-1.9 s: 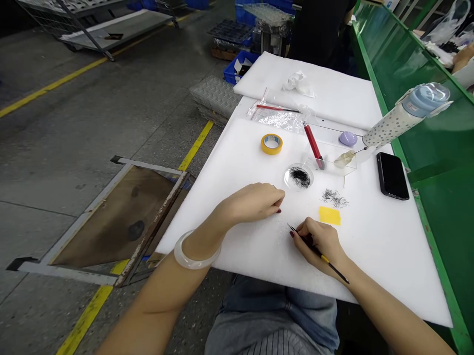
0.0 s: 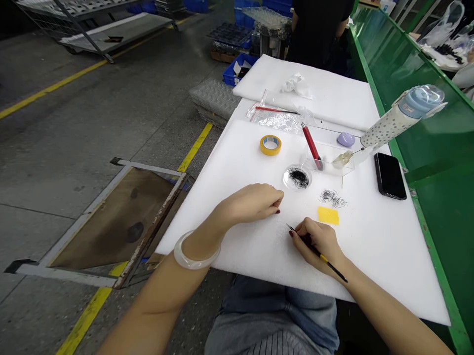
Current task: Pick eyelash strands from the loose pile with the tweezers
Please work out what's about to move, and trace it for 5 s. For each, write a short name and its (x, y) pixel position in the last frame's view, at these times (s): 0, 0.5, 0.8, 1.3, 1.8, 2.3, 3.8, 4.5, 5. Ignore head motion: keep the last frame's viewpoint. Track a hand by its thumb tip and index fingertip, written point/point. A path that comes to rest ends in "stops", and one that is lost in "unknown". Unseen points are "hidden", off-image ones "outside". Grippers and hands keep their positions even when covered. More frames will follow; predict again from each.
black tweezers with yellow band: (318, 253) (318, 254) (318, 254) (317, 254) outside outside (394, 267) stops
left hand: (276, 208)/(270, 211) (276, 208)/(270, 210) (276, 208)/(270, 211) (276, 208)/(271, 211) (278, 209)/(270, 212) (286, 211)/(269, 212) (279, 209)/(271, 212) stops
right hand: (295, 231)/(304, 241) (296, 232)/(303, 241) (296, 232)/(303, 241) (296, 231)/(305, 241) (431, 234)/(439, 246) outside (362, 245)/(365, 252) stops

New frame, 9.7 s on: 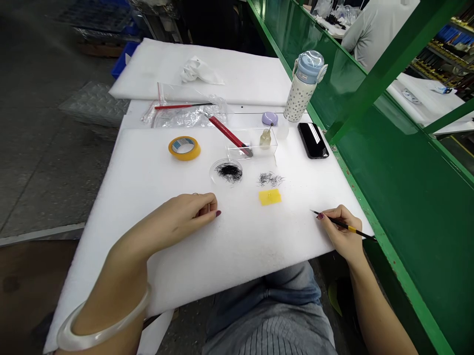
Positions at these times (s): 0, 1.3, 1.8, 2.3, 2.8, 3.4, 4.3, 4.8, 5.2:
black tweezers with yellow band: (344, 226) outside (373, 245) (355, 231) (360, 222) (293, 156) (292, 157) (290, 159) (293, 163)
right hand: (320, 214)/(324, 221) outside/(454, 214) (362, 219)/(357, 221) (349, 217)/(344, 219) (346, 209)/(337, 209) (271, 158)/(274, 159) (269, 160)/(276, 164) (268, 161)/(276, 165) (272, 168)/(281, 172)

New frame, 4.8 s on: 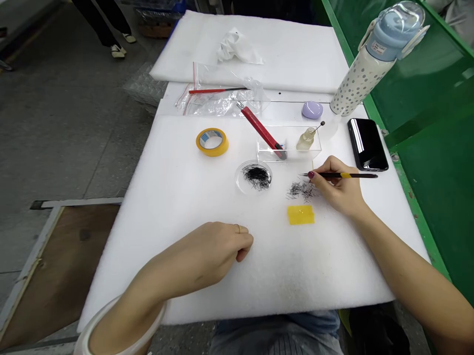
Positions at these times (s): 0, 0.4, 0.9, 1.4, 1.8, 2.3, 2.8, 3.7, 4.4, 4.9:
black tweezers with yellow band: (338, 176) (345, 184) (360, 180) (356, 183) (363, 183) (359, 185) (360, 185) (373, 181) (371, 195) (370, 199)
left hand: (226, 249)/(233, 263) (228, 247)/(233, 263) (222, 242)/(228, 254) (224, 241)/(231, 253) (224, 240)/(232, 254) (224, 240)/(232, 253) (225, 240)/(232, 254) (226, 243)/(236, 255) stops
right hand: (307, 173)/(317, 179) (312, 184)/(323, 191) (325, 185)/(335, 190) (325, 187)/(332, 193) (325, 184)/(334, 191) (328, 189)/(342, 197) (327, 188)/(340, 198) (345, 174)/(333, 182) (353, 187)/(352, 194) (352, 184)/(340, 191)

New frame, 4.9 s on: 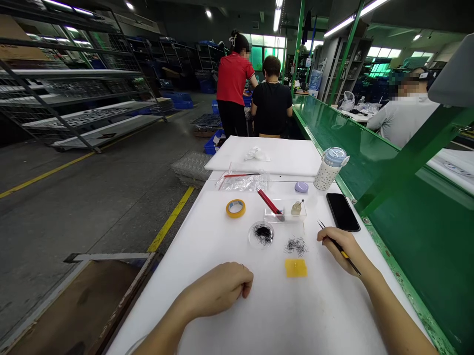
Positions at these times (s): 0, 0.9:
black tweezers with yellow band: (340, 249) (329, 249)
right hand: (326, 238)/(320, 244) (344, 229)/(328, 219)

